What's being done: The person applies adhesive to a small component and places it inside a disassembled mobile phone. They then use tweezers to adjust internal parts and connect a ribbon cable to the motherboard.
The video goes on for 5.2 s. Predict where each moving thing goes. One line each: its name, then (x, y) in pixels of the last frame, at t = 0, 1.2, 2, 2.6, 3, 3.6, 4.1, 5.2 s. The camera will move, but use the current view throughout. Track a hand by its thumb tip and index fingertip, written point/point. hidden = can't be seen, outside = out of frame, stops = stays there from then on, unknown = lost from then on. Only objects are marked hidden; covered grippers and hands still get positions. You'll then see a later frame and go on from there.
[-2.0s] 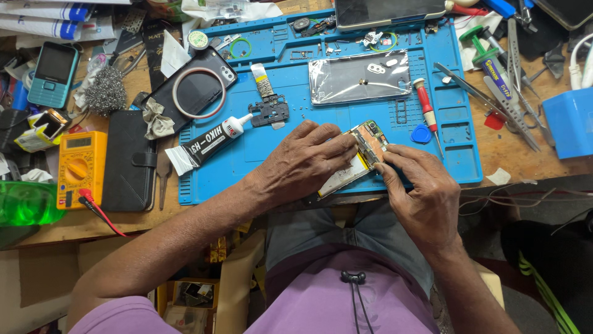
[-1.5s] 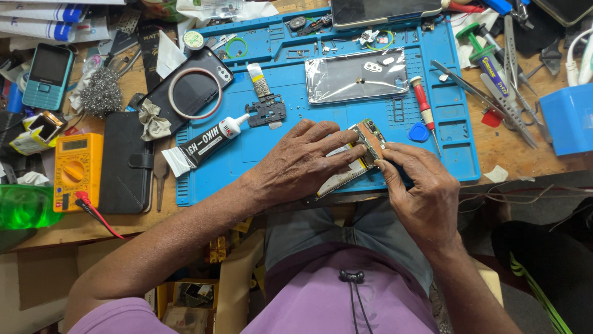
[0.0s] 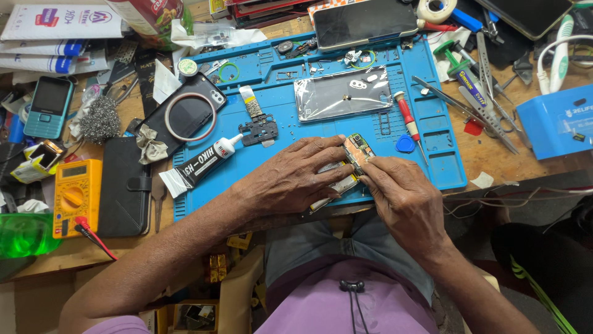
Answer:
disassembled phone with exposed battery: (337, 175) (336, 176) (339, 180) (345, 171) (345, 156) (335, 147) (334, 148) (340, 152)
left hand: (337, 201)/(358, 167) (338, 202)/(357, 169) (334, 201)/(354, 175) (341, 200)/(333, 130) (346, 146)/(325, 88) (319, 109)/(325, 109) (317, 110)/(321, 113) (324, 113)/(328, 119)
right hand: (364, 182)/(364, 163) (364, 181)/(363, 162) (382, 178)/(368, 155) (405, 151)/(413, 121) (373, 134)/(366, 116) (340, 108)/(332, 100) (331, 98)/(328, 96) (326, 99)/(328, 102)

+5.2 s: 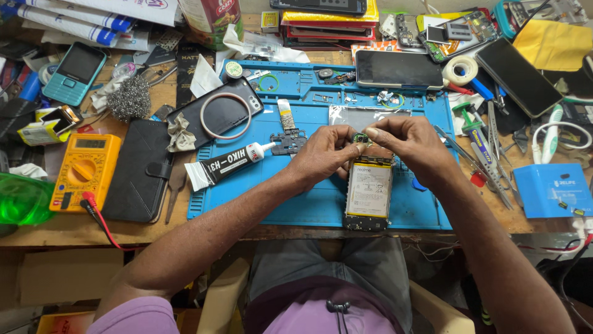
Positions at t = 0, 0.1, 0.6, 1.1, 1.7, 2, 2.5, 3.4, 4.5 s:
right hand: (370, 135)/(366, 137) (364, 133)/(363, 136) (403, 122)/(386, 122) (382, 158)/(383, 132) (382, 158)/(381, 132) (374, 158)/(381, 126) (365, 157)/(371, 128) (391, 177)/(392, 151) (364, 175)/(374, 150)

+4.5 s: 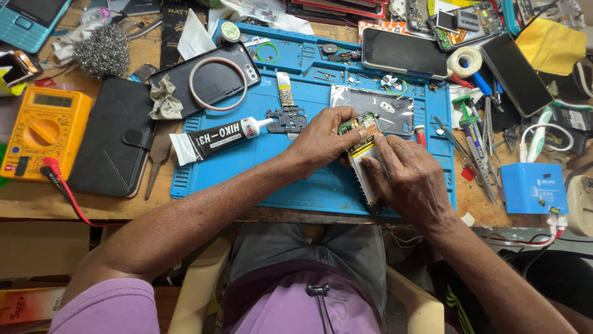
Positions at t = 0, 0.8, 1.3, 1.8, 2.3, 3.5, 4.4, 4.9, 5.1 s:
disassembled phone with exposed battery: (369, 162) (371, 169) (364, 173) (363, 173) (363, 175) (361, 177) stops
left hand: (374, 129)/(369, 135) (373, 132)/(372, 129) (372, 137)/(371, 129) (373, 139)/(372, 128) (374, 141)/(372, 130) (377, 141)/(374, 135) stops
right hand: (366, 161)/(378, 135) (397, 144)/(389, 141) (391, 149)/(385, 148) (389, 151)/(385, 151) (390, 151)/(386, 152) (388, 150)/(384, 151) (387, 154)/(384, 156) stops

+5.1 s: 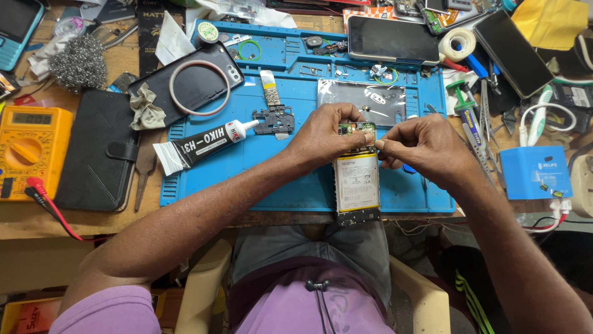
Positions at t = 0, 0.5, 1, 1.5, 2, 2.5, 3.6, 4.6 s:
disassembled phone with exposed battery: (357, 174) (356, 173) (357, 175) (355, 177) (354, 180) (364, 178) (349, 162) (344, 155)
long metal tweezers: (453, 133) (453, 133) (453, 133) (453, 133) (453, 133) (453, 133) (463, 154) (387, 193)
left hand: (373, 137)/(363, 130) (371, 136)/(365, 130) (372, 135)/(362, 133) (372, 136)/(363, 134) (371, 139)/(363, 136) (401, 153)/(400, 146) (354, 195)/(382, 171) (345, 184)/(378, 173)
right hand: (379, 146)/(379, 150) (383, 139)/(378, 143) (379, 140)/(378, 143) (380, 141)/(378, 143) (405, 142)/(400, 137) (481, 188)/(488, 171) (472, 153)/(486, 137) (406, 197)/(400, 181)

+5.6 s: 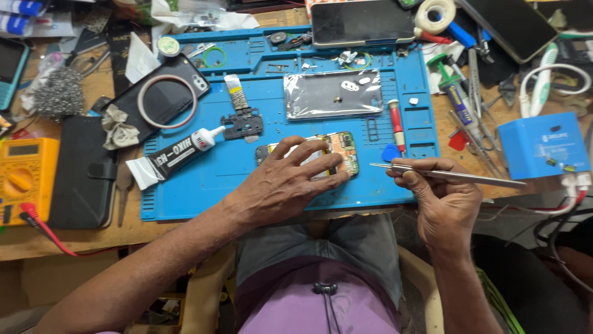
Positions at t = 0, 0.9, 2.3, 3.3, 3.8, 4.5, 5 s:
disassembled phone with exposed battery: (309, 158) (303, 169) (296, 158) stops
long metal tweezers: (448, 174) (444, 131) (426, 131) stops
pointed metal tweezers: (476, 144) hidden (380, 171) (380, 173) (380, 172) (380, 169) (385, 168)
left hand: (315, 186)/(348, 173) (310, 170)/(342, 155) (301, 189)/(334, 172) stops
right hand: (409, 168)/(408, 161) (475, 168)/(473, 142) (354, 176)/(369, 170) (352, 176)/(366, 171) (352, 175)/(365, 170) stops

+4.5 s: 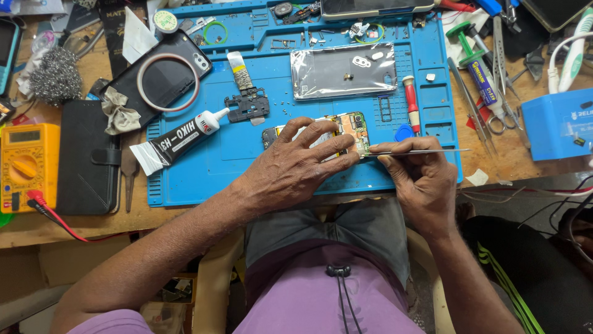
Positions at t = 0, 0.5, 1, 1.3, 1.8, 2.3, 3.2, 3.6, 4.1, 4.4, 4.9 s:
disassembled phone with exposed battery: (317, 140) (317, 141) (316, 139) (316, 140) (318, 136) (317, 141) (312, 153) (332, 143) (331, 159) stops
pointed metal tweezers: (417, 152) (422, 152) (418, 155) (417, 155) (419, 152) (416, 155) (484, 114) stops
left hand: (325, 170)/(357, 152) (323, 171)/(360, 154) (327, 170)/(360, 155) (328, 169)/(361, 155) (331, 169)/(362, 154) (331, 171)/(361, 158) (297, 162)/(303, 126) (312, 158)/(317, 133) (320, 109)/(328, 107) stops
right hand: (383, 158)/(397, 149) (387, 156)/(400, 148) (381, 156)/(396, 149) (381, 155)/(395, 150) (383, 155)/(397, 149) (382, 156)/(396, 150) (377, 146)/(380, 118) (389, 118)/(379, 104) (367, 127)/(354, 120) (361, 125)/(353, 119) (353, 131)/(350, 119)

